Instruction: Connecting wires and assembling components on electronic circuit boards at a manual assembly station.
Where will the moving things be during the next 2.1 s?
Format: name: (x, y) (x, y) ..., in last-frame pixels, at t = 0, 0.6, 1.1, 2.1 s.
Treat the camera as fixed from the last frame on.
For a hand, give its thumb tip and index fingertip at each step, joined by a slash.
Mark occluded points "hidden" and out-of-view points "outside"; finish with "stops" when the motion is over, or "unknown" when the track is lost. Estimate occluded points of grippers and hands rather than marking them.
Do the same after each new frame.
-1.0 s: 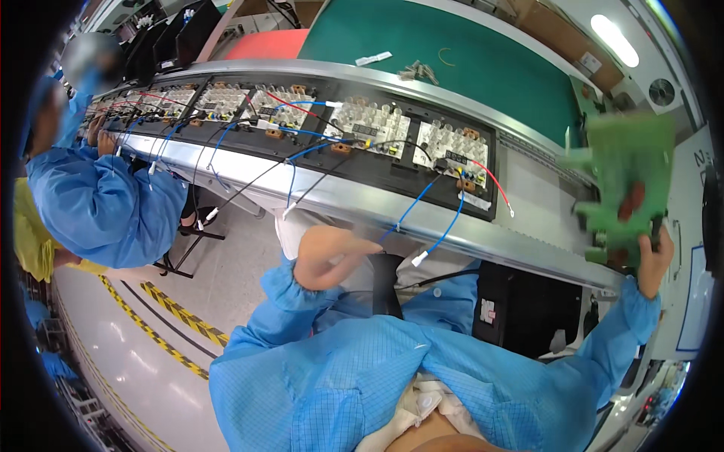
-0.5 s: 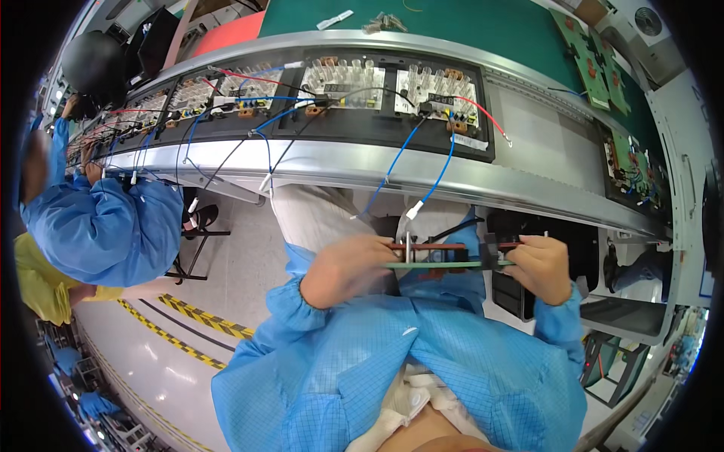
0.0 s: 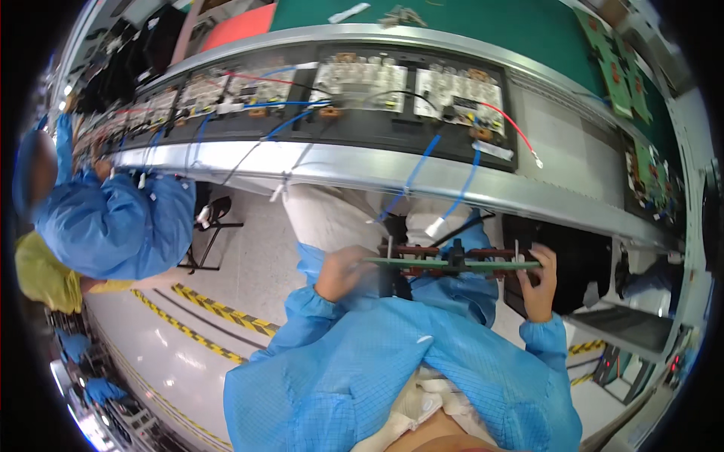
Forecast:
green fixture plate with brown clamps: (452, 262) (456, 268) outside (416, 26)
right hand: (520, 274)/(528, 258) (542, 282)/(532, 270) (638, 141)/(641, 133) (528, 43)/(511, 35)

